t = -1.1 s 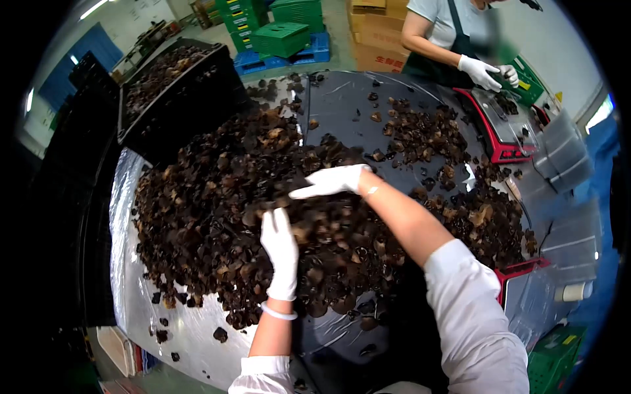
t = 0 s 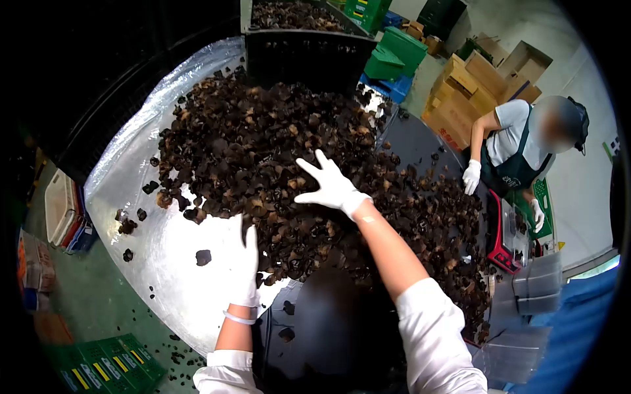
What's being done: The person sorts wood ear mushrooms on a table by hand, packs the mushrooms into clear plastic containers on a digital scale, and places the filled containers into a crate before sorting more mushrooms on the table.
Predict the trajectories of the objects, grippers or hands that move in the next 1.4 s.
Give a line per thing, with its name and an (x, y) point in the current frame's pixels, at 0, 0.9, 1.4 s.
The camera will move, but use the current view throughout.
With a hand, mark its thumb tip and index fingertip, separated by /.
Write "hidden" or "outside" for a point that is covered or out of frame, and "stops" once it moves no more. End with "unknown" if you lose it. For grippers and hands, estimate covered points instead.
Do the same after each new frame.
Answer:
heap of dark wood ear mushrooms: (306, 227) (426, 304) (411, 340)
left hand: (249, 231)/(237, 217) (425, 302)/(428, 278) (374, 362)/(392, 353)
right hand: (299, 205)/(301, 164) (429, 289)/(436, 260) (398, 370)/(419, 352)

